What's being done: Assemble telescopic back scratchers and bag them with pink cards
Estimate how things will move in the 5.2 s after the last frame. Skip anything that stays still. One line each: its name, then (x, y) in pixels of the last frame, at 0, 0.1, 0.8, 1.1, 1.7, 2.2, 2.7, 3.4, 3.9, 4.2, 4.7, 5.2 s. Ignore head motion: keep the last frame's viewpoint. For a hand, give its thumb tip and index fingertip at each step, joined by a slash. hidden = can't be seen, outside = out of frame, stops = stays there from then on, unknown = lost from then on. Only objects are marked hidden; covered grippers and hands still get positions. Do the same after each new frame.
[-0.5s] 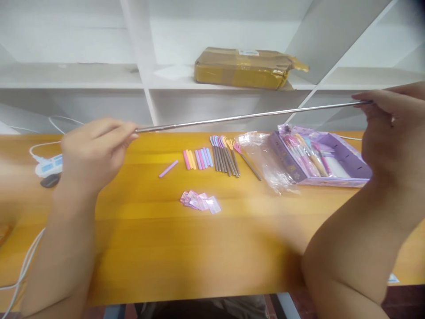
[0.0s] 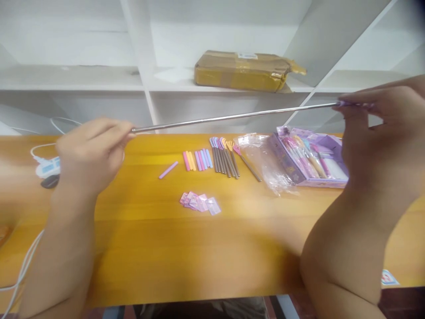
purple telescopic back scratcher: (232, 117) (223, 120) (193, 167) (196, 165) (195, 198) (191, 195) (189, 194) (197, 208) (209, 205) (227, 198) (210, 207) (199, 210)
clear plastic bag: hidden hidden hidden hidden hidden (265, 165) (255, 173) (199, 224) (189, 230) (162, 212) (168, 207) (146, 193)
left hand: (127, 136)/(134, 131) (121, 134)/(128, 131) (182, 169)/(185, 172) (189, 174)/(191, 172) (183, 213)/(190, 200) (180, 209)/(187, 200) (183, 218)/(194, 217) (197, 237)/(190, 241) (192, 238)/(199, 244) (169, 211)/(179, 212) (179, 207)/(181, 208) (166, 192)/(166, 195)

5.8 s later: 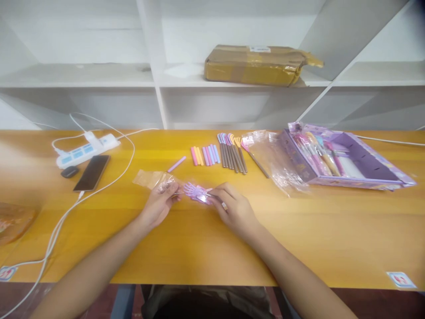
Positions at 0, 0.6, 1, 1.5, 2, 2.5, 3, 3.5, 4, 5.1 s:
purple telescopic back scratcher: (211, 198) (208, 196) (203, 198) (200, 200) (182, 199) (169, 199) (168, 187) (177, 186) (183, 187) (185, 187)
clear plastic bag: (159, 183) (157, 184) (162, 185) (178, 192) (162, 190) (158, 196) (168, 187) (175, 188) (180, 185) (179, 182)
left hand: (177, 184)/(177, 187) (176, 183)/(176, 188) (182, 187)/(182, 190) (188, 196)/(187, 196) (192, 201)/(194, 201) (192, 203)/(195, 203) (194, 203)/(195, 205) (190, 198)/(190, 193) (193, 201)/(197, 189) (202, 228)/(203, 196)
right hand: (212, 198)/(208, 195) (211, 199)/(208, 195) (208, 201)/(206, 199) (204, 205)/(210, 197) (204, 207)/(206, 198) (201, 208)/(211, 205) (199, 226)/(198, 201) (203, 217)/(197, 219) (198, 224)/(198, 222) (198, 217)/(199, 214)

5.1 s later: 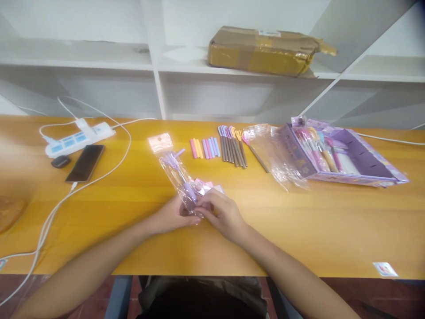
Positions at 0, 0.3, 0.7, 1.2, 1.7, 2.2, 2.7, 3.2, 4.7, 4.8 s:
purple telescopic back scratcher: (183, 180) (185, 181) (180, 179) (179, 181) (181, 185) (183, 189) (189, 186) (178, 207) (192, 260) (192, 260)
clear plastic bag: (177, 175) (178, 176) (173, 171) (172, 173) (175, 178) (180, 185) (187, 183) (176, 202) (193, 250) (193, 250)
left hand: (200, 221)/(202, 189) (201, 216)/(202, 189) (195, 205)/(197, 182) (196, 208)/(197, 185) (200, 211)/(203, 192) (199, 217)/(205, 199) (195, 210)/(205, 196) (168, 166)/(170, 164) (189, 189)/(195, 204) (194, 196)/(196, 197)
right hand: (197, 210)/(198, 207) (198, 208)/(199, 206) (200, 209)/(201, 195) (200, 202)/(205, 207) (203, 204)/(206, 214) (201, 205)/(199, 224) (204, 204)/(202, 221) (196, 225)/(202, 228) (205, 197)/(207, 201) (206, 193)/(211, 200)

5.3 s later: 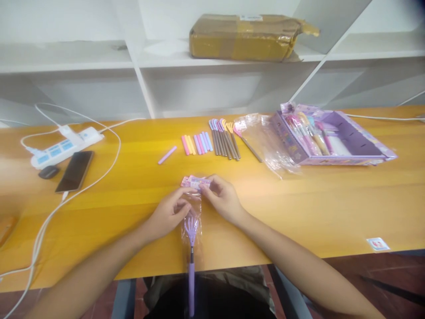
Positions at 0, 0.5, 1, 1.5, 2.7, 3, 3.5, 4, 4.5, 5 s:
purple telescopic back scratcher: (192, 261) (192, 266) (193, 267) (194, 267) (192, 263) (193, 257) (194, 253) stops
clear plastic bag: (192, 253) (192, 258) (193, 258) (194, 258) (191, 255) (193, 251) (194, 247) stops
small pink card: (201, 184) (210, 175) (199, 190) (196, 199) (192, 206) (189, 200) (188, 194) (189, 192) (190, 194) (188, 195)
left hand: (192, 204)/(197, 195) (186, 198)/(199, 194) (181, 192)/(198, 193) (178, 191)/(199, 194) (184, 199)/(199, 187) (184, 197)/(192, 182) (186, 195)/(188, 182) (187, 196)/(189, 184) (186, 194)/(187, 196) (187, 196)/(173, 199)
right hand: (202, 183)/(206, 188) (211, 175)/(213, 173) (202, 190)/(204, 184) (200, 195)/(191, 188) (196, 225)/(187, 187) (189, 224)/(183, 203) (188, 216)/(184, 198) (188, 213)/(185, 198) (188, 212)/(188, 202) (185, 213)/(188, 206)

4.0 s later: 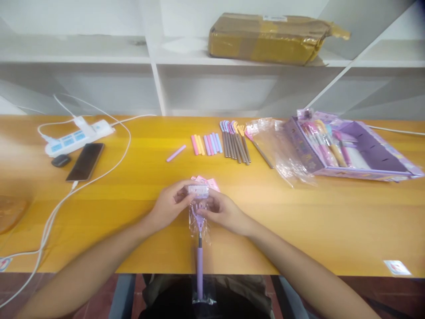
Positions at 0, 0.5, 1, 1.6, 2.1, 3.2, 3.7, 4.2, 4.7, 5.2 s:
purple telescopic back scratcher: (200, 251) (200, 249) (199, 251) (202, 251) (211, 211) outside (381, 129) (342, 146) stops
clear plastic bag: (201, 245) (200, 243) (200, 245) (202, 245) (212, 206) outside (389, 123) (340, 142) stops
small pink card: (198, 191) (199, 193) (196, 195) (198, 195) (221, 164) outside hidden hidden hidden hidden
left hand: (195, 195)/(198, 184) (195, 193)/(195, 195) (195, 195)/(180, 197) (196, 195)/(182, 194) (216, 237)/(212, 226) (206, 225)/(214, 220) (207, 226)/(212, 228) (206, 226)/(212, 231) (199, 217)/(206, 220) (185, 189)/(189, 189)
right hand: (196, 213)/(193, 197) (196, 212)/(196, 201) (193, 212)/(196, 206) (202, 195)/(209, 205) (228, 164)/(227, 174) (361, 124)/(356, 126) unknown

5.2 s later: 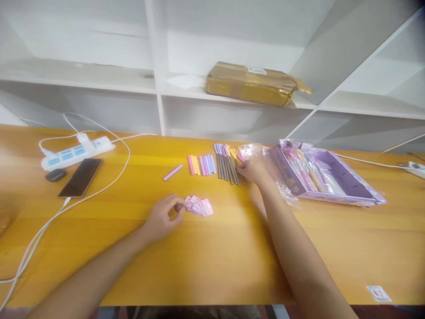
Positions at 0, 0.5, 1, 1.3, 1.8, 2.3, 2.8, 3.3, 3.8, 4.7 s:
purple handle sleeve: (173, 172) (176, 169) (188, 175) stops
yellow telescopic back scratcher: (237, 167) (252, 165) (263, 152) (272, 141) (267, 143) (269, 149) (241, 190) (233, 201) (231, 200) (223, 199)
yellow handle sleeve: (194, 165) (194, 165) (194, 165) (194, 165) (197, 165) (186, 188) (189, 212) (189, 216) (188, 217) (185, 212)
left hand: (181, 209)/(185, 209) (181, 163)/(168, 157) (200, 176)/(196, 150) (201, 178)/(198, 152) (202, 180)/(201, 154) (192, 190)/(197, 179) (193, 212)/(193, 220) (193, 215)/(195, 222) (192, 220)/(199, 211) (186, 214)/(194, 208)
right hand: (237, 168)/(243, 174) (242, 156)/(247, 167) (255, 151)/(258, 160) (265, 146)/(272, 154) (261, 149)/(269, 155) (260, 151)/(263, 169) (237, 185)/(232, 193) (230, 193)/(222, 201) (229, 197)/(220, 204) (246, 184)/(244, 189)

